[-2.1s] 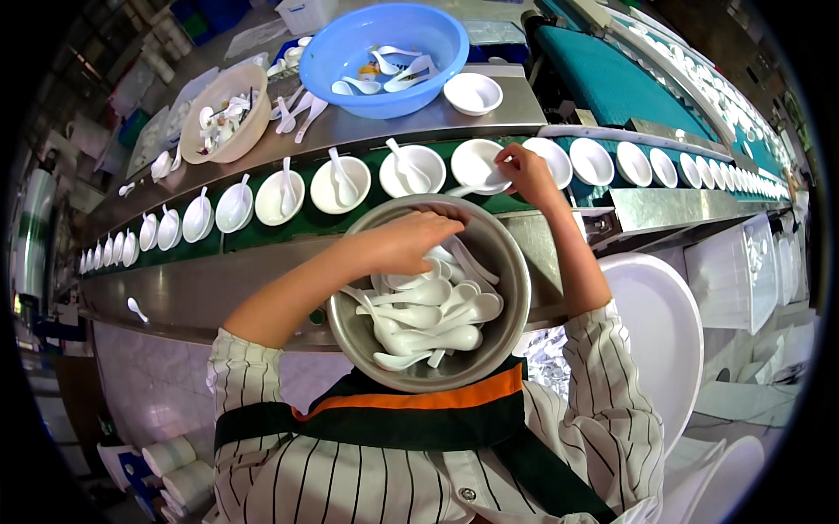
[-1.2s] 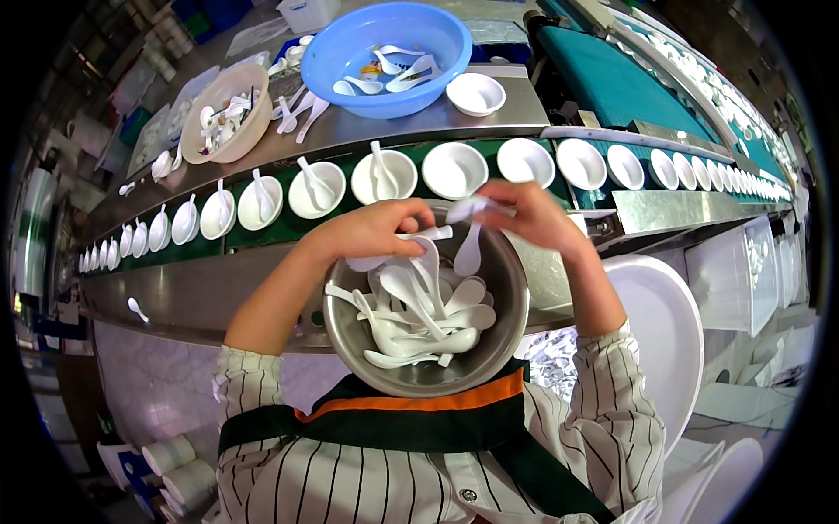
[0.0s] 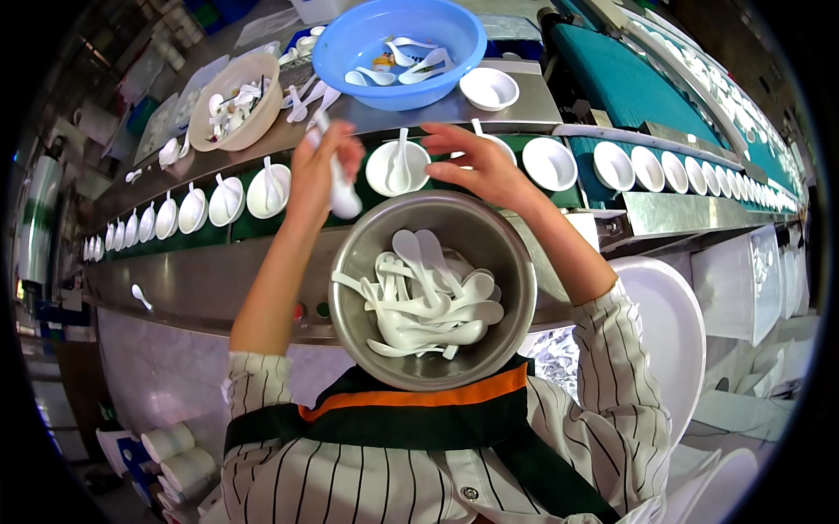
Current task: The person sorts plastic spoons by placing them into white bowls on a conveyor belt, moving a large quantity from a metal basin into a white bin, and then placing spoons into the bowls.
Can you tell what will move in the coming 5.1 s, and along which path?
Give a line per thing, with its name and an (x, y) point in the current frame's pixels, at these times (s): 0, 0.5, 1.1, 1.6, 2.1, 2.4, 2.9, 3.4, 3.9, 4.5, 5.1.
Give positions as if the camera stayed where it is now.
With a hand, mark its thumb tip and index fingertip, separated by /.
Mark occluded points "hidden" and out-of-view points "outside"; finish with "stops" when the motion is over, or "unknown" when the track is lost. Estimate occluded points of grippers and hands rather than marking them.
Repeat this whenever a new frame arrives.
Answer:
bunch of white spoons: (336, 170) (347, 162) (281, 171) (430, 155) (442, 165) (445, 147) (472, 154) (472, 154) (472, 154) (472, 154) hidden
bunch of white spoons: hidden hidden hidden (442, 268) (513, 219) (539, 140) (541, 140) hidden hidden hidden hidden
bunch of white spoons: hidden hidden hidden hidden hidden hidden hidden (471, 276) (480, 230) (477, 152) (477, 139)
left hand: (342, 128)/(355, 136) (359, 154)/(341, 146) (285, 169)/(279, 172) (432, 168)/(424, 164) (446, 168)/(441, 169) (446, 144)/(440, 148) (470, 184)/(467, 174) (454, 285)/(466, 271) (469, 257)/(469, 238) (472, 182)/(464, 182) (475, 140)/(472, 161)
right hand: (436, 167)/(428, 133) (487, 153)/(496, 139) (524, 160)/(531, 143) (457, 321)/(430, 281) (507, 212)/(495, 208) (531, 131)/(534, 129) (538, 141)/(545, 146) (531, 161)/(542, 134) (529, 238)/(508, 206) (510, 131)/(500, 135) (546, 163)/(546, 149)

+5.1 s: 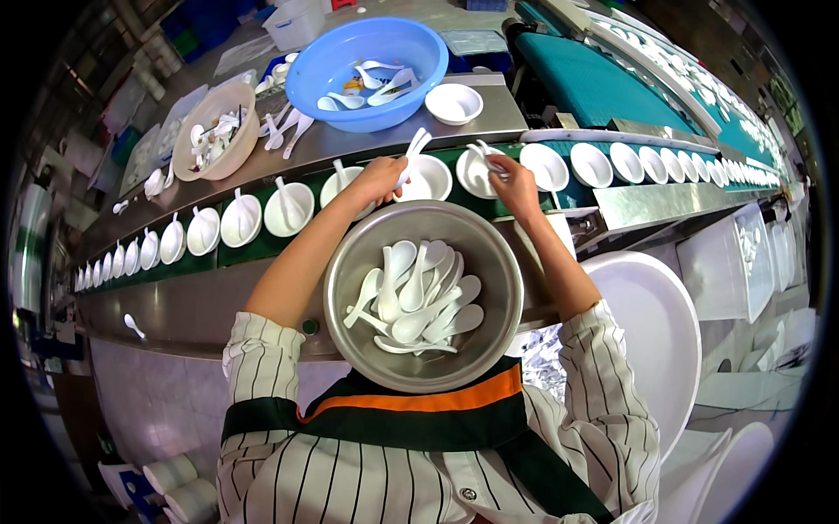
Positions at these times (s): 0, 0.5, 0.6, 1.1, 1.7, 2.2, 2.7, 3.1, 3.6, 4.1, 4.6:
round metal basin: (423, 296) (423, 296) (423, 296) (423, 296) (423, 296) (423, 296) (423, 296) (450, 290) stops
bunch of white spoons: (412, 157) (373, 172) (364, 168) (346, 164) hidden hidden hidden hidden hidden hidden hidden
bunch of white spoons: hidden hidden hidden hidden hidden (452, 292) (451, 191) (438, 160) (470, 145) (474, 151) (478, 156)
white plastic spoon: hidden hidden hidden hidden hidden hidden (356, 183) (321, 196) stops
left hand: (408, 158)/(409, 181) (364, 177)/(356, 187) (358, 170)/(350, 179) (343, 175)/(343, 178) (411, 318)/(380, 294) (410, 287)/(403, 286) (349, 183)/(343, 180) (393, 250)/(399, 232) (438, 306)/(431, 293) (305, 182)/(297, 178) (294, 196)/(295, 183)
right hand: (491, 173)/(491, 158) (490, 178)/(489, 160) (480, 180)/(479, 162) (383, 183)/(374, 181) (420, 288)/(383, 246) (474, 295)/(459, 274) (458, 212)/(445, 187) (444, 178)/(454, 164) (471, 160)/(487, 151) (473, 157)/(484, 168) (473, 159)/(481, 168)

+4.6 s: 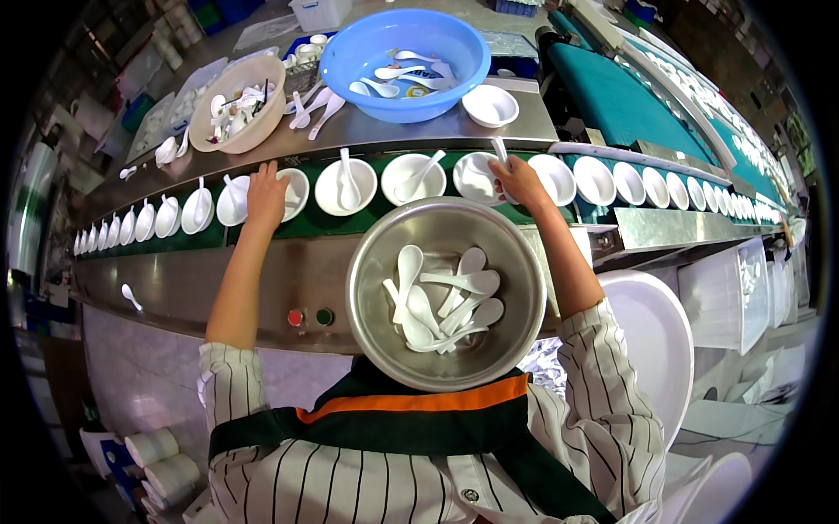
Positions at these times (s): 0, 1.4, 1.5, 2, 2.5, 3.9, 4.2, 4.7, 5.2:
bunch of white spoons: hidden hidden (498, 311) (604, 185) (615, 167) (648, 172) hidden hidden hidden
bunch of white spoons: hidden (461, 335) (472, 332) (529, 307) (543, 151) (594, 153) (632, 139) (649, 164) (676, 176)
white plastic spoon: hidden hidden hidden (511, 305) (511, 305) (511, 305) (511, 305) (637, 257) (717, 199)
left hand: (279, 186)/(281, 171) (441, 335)/(450, 310) (459, 333)/(466, 313) (514, 306)/(523, 297) (553, 161)/(542, 151) (599, 165)/(590, 154) (643, 139)/(639, 141) (656, 162)/(649, 164) (685, 180)/(678, 183)
right hand: (492, 164)/(499, 175) (510, 310)/(483, 272) (514, 312)/(492, 281) (598, 195)/(594, 192) (609, 155)/(612, 160) (646, 173)/(653, 167) (648, 247)/(648, 235) (678, 242)/(674, 237) (694, 169)/(684, 163)

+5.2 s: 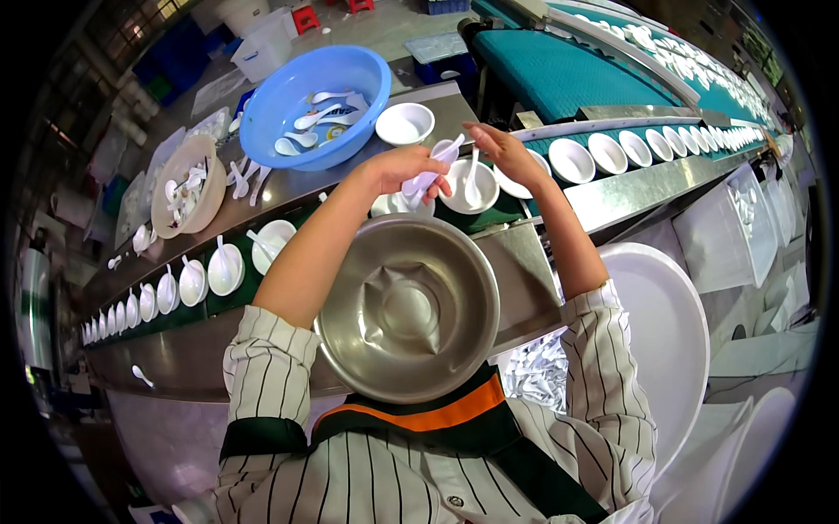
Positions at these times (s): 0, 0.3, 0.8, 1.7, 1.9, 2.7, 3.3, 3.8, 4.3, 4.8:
round metal basin: (406, 308) (406, 308) (406, 308) (406, 308) (406, 308) (646, 330) (589, 358) (586, 378) (580, 391) (645, 392)
heap of white spoons: hidden hidden hidden hidden hidden hidden hidden (604, 373) (601, 382) (661, 389)
bunch of white spoons: (434, 168) (486, 159) (463, 173) hidden hidden hidden hidden hidden hidden hidden
left hand: (452, 167)/(451, 173) (501, 154)/(503, 171) (454, 190)/(446, 186) (519, 148)/(511, 156) (468, 165)/(456, 166) (632, 321)/(639, 290) (575, 344)/(573, 324) (572, 366)/(567, 360) (563, 380)/(565, 370) (632, 378)/(633, 368)
right hand: (473, 138)/(465, 133) (517, 147)/(511, 146) (560, 152)/(555, 146) (533, 120)/(526, 123) (539, 139)/(541, 137) (647, 360)/(638, 363) (631, 391)/(634, 398) (584, 379)/(595, 369) (583, 398)/(599, 385) (700, 411)/(701, 409)

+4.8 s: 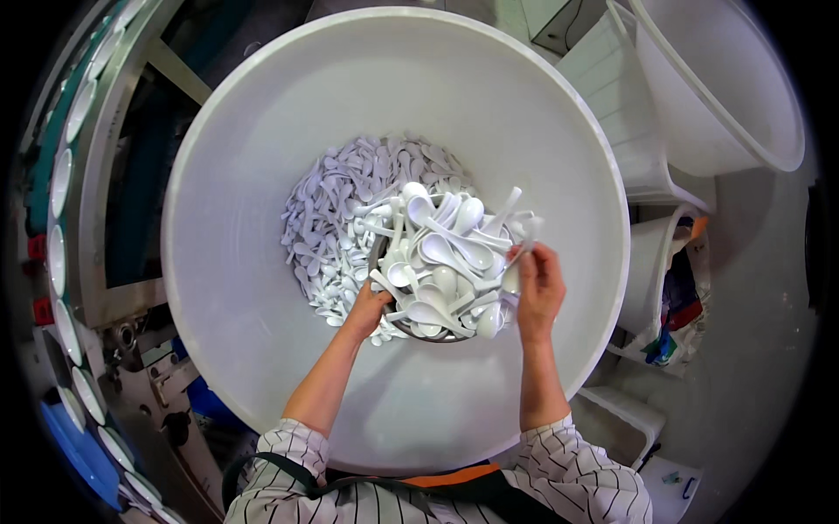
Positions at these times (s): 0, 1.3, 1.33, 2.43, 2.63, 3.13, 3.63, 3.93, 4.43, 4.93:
round metal basin: (437, 278) outside outside outside stops
heap of white spoons: (448, 262) outside outside hidden hidden hidden hidden hidden hidden hidden
white plastic spoon: (519, 262) hidden hidden outside hidden hidden hidden hidden hidden hidden
left hand: (396, 296)/(392, 272) outside outside outside unknown

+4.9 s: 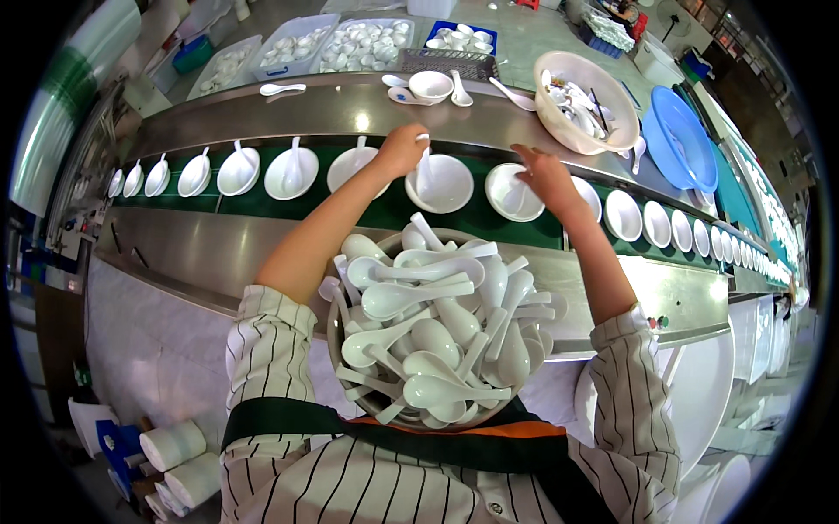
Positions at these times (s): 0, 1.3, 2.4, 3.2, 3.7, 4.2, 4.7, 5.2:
white plastic spoon: hidden hidden (548, 242) (567, 196) (530, 189) (530, 189) hidden hidden
pair of white spoons: hidden hidden hidden (481, 245) (479, 255) (481, 194) (513, 169) (543, 173)
left hand: (426, 140)/(426, 137) (390, 191)/(398, 212) (494, 197)/(488, 196) (487, 247)/(480, 227) (483, 258)/(479, 243) (466, 182)/(460, 175) (501, 174)/(497, 179) (431, 220)/(426, 205)
right hand: (519, 177)/(516, 151) (472, 249)/(464, 234) (574, 232)/(570, 223) (571, 181)/(571, 167) (559, 248)/(554, 231) (556, 165)/(559, 167) (530, 212)/(518, 181) (552, 160)/(548, 169)

